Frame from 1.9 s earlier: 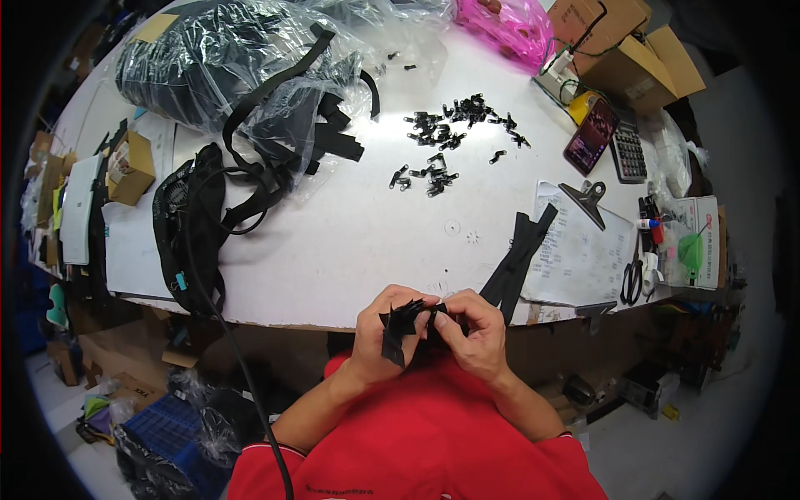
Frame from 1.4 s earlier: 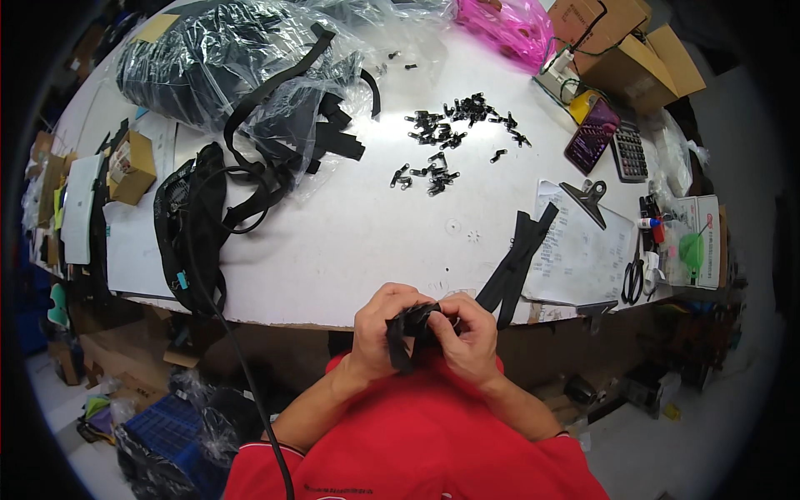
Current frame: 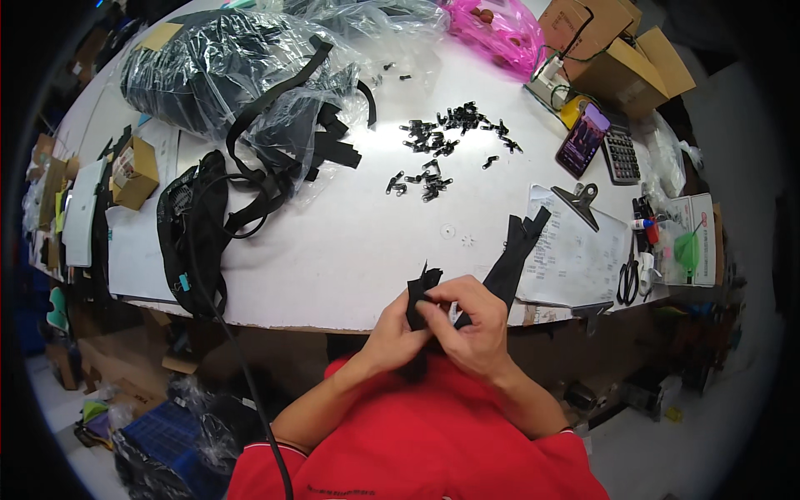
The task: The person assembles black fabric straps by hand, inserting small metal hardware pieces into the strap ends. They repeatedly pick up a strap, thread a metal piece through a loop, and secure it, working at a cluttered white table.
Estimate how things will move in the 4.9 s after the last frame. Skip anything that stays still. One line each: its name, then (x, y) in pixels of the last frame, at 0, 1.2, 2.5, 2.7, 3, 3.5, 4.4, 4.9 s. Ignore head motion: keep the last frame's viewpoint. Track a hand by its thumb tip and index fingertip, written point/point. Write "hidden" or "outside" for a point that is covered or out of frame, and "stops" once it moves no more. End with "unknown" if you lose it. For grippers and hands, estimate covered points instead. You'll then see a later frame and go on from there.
bundle of black zipper strips: (420, 297) (394, 293) (383, 306) (389, 311) (391, 316) (402, 323) (385, 322) (385, 312)
black zipper strip: hidden (434, 324) (419, 334) (425, 333) (427, 338) (431, 339) (422, 332) (427, 333)
small black metal zipper slider: hidden hidden (453, 278) (442, 304) (440, 313) (442, 317) (438, 315) (436, 313)
left hand: (445, 318)/(441, 292) (437, 320)/(426, 294) (418, 316)/(418, 306) (423, 318)/(424, 310) (429, 323)/(425, 308) (432, 324)/(425, 311) (418, 314)/(424, 306) (422, 316)/(428, 305)
right hand: (430, 307)/(432, 287) (446, 306)/(444, 282) (456, 285)/(456, 275) (449, 313)/(444, 293) (446, 320)/(446, 307) (446, 324)/(449, 311) (433, 319)/(436, 308) (440, 316)/(437, 316)

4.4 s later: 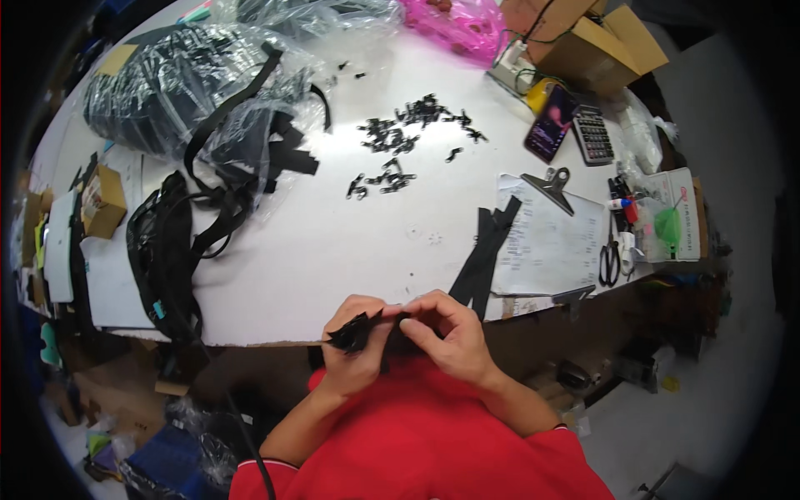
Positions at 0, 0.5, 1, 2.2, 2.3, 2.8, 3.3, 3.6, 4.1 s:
bundle of black zipper strips: (355, 332) (355, 321) (356, 320) (362, 297) (360, 294) (358, 335) (343, 325) (373, 335) (379, 341)
black zipper strip: (395, 337) (401, 338) (399, 335) (412, 323) (444, 318) (438, 298) (477, 262) stops
black zipper strip: hidden hidden hidden hidden hidden hidden (388, 344) (406, 338) (410, 339)
left hand: (388, 320)/(393, 312) (393, 322)/(398, 310) (391, 318)/(396, 308) (384, 297)/(397, 293) (378, 300)/(398, 290) (385, 346)/(388, 340) (386, 332)/(370, 308) (403, 340)/(393, 314) (393, 329)/(396, 304)
right hand: (404, 324)/(406, 312) (411, 321)/(409, 320) (406, 322)/(407, 317) (417, 339)/(423, 337) (461, 292)/(464, 291) (488, 256)/(490, 251) (414, 346)/(412, 323) (411, 326)/(410, 317) (412, 320)/(402, 307)

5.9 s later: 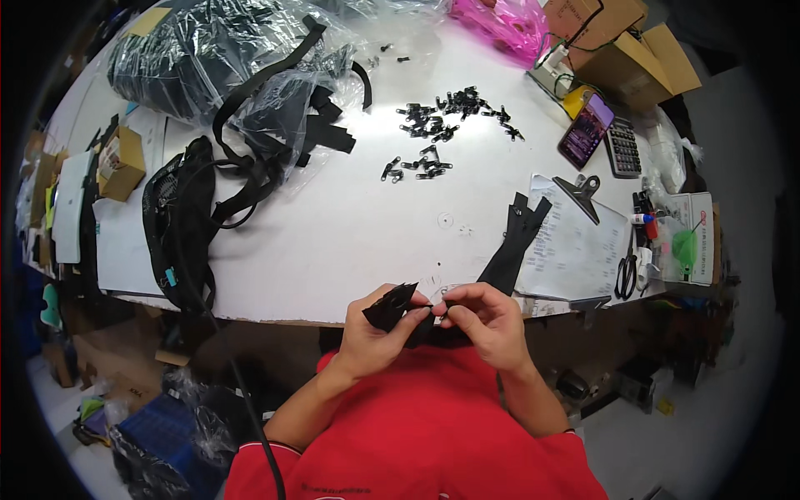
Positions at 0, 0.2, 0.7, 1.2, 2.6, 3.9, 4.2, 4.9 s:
bundle of black zipper strips: (389, 307) (393, 312) (397, 312) (389, 311) (375, 315) (348, 311) (292, 286) (384, 331)
black zipper strip: (422, 329) (424, 329) (424, 332) (427, 330) (423, 326) (476, 285) (534, 264) (534, 264)
small black metal zipper slider: (441, 314) (438, 309) (433, 313) (435, 314) (425, 308) hidden hidden hidden
left hand: (422, 311)/(422, 302) (423, 314)/(421, 303) (424, 314)/(421, 302) (422, 313)/(428, 304) (414, 311)/(416, 303) (382, 323)/(380, 313) (325, 286)/(316, 273) (411, 322)/(412, 307)
right hand: (452, 308)/(444, 292) (446, 313)/(444, 299) (443, 314)/(441, 302) (438, 319)/(437, 315) (427, 313)/(433, 306) (541, 249)/(545, 242) (484, 312)/(486, 303) (432, 317)/(426, 302)

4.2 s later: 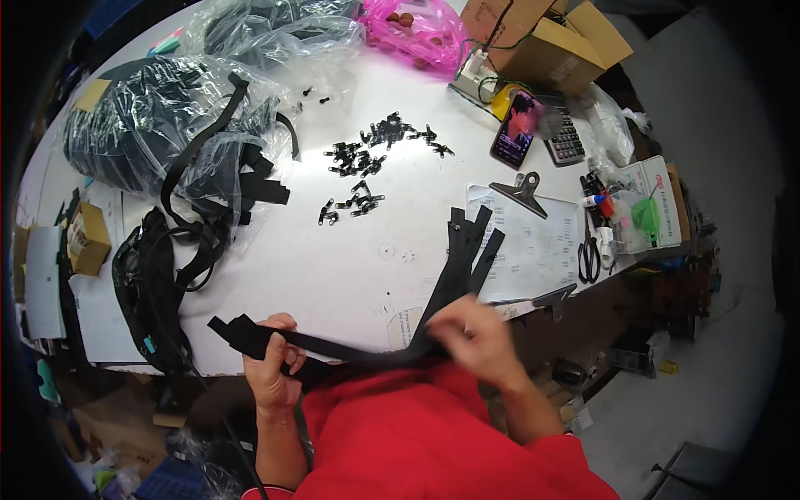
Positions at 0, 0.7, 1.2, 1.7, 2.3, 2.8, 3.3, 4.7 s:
bundle of black zipper strips: (254, 339) (345, 366) (361, 374) (317, 362) (341, 343) (356, 352) (357, 351) (349, 347)
black zipper strip: hidden (376, 360) (365, 358) (355, 355) (382, 354) (390, 359) (390, 359) (379, 360)
small black metal zipper slider: hidden hidden hidden (359, 211) (397, 326) (397, 338) hidden (384, 335)
left hand: (283, 334)/(273, 323) (369, 354)/(366, 340) (367, 356)/(363, 344) (346, 345)/(343, 342) (375, 343)/(373, 332) (384, 347)/(378, 336) (384, 345)/(373, 335) (372, 339)/(380, 328)
right hand: (440, 331)/(439, 322) (386, 346)/(376, 333) (376, 344)/(369, 332) (372, 210)/(369, 201) (404, 331)/(393, 317) (404, 344)/(398, 331) (401, 348)/(397, 336) (387, 341)/(390, 337)

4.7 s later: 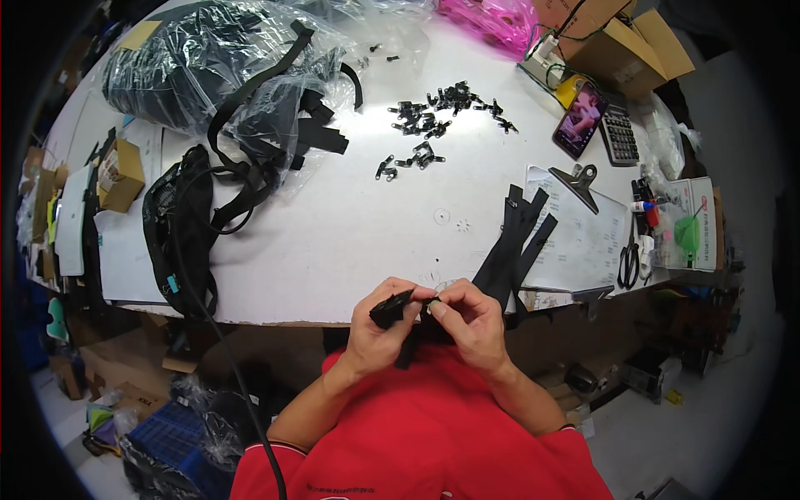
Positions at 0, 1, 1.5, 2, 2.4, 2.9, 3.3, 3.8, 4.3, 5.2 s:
bundle of black zipper strips: (390, 310) (392, 309) (397, 316) (383, 314) (399, 325) (384, 321) (384, 317) (387, 299) (392, 303) (377, 268)
black zipper strip: (419, 327) (421, 327) (430, 325) (428, 329) (424, 328) (412, 333) (418, 330) (426, 327) (426, 329) (505, 221)
left hand: (416, 305)/(426, 295) (416, 306)/(424, 297) (411, 301)/(420, 293) (409, 308)/(418, 299) (409, 310)/(421, 294) (410, 311)/(414, 295) (413, 313)/(417, 302) (416, 306)/(418, 301) (419, 306)/(418, 304) (392, 275)/(402, 258)
right hand: (431, 310)/(434, 306) (429, 309)/(436, 310) (423, 308)/(427, 307) (422, 313)/(428, 312) (418, 316)/(426, 312) (421, 319)/(425, 314) (429, 307)/(429, 303) (432, 304)/(437, 300) (428, 310)/(433, 303) (550, 184)/(555, 184)

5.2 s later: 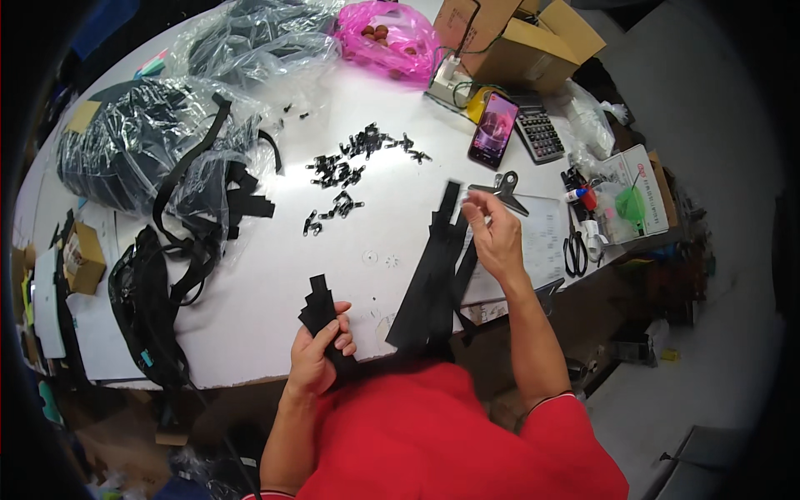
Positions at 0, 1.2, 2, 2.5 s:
bundle of black zipper strips: (321, 317) (316, 320) (337, 329) (331, 349)
left hand: (335, 321)/(343, 303) (329, 328)/(335, 305) (352, 335)/(363, 322) (350, 339)/(357, 327)
right hand: (468, 202)/(474, 201) (468, 200)/(445, 204) (378, 324)/(381, 314) (371, 332)/(370, 321)

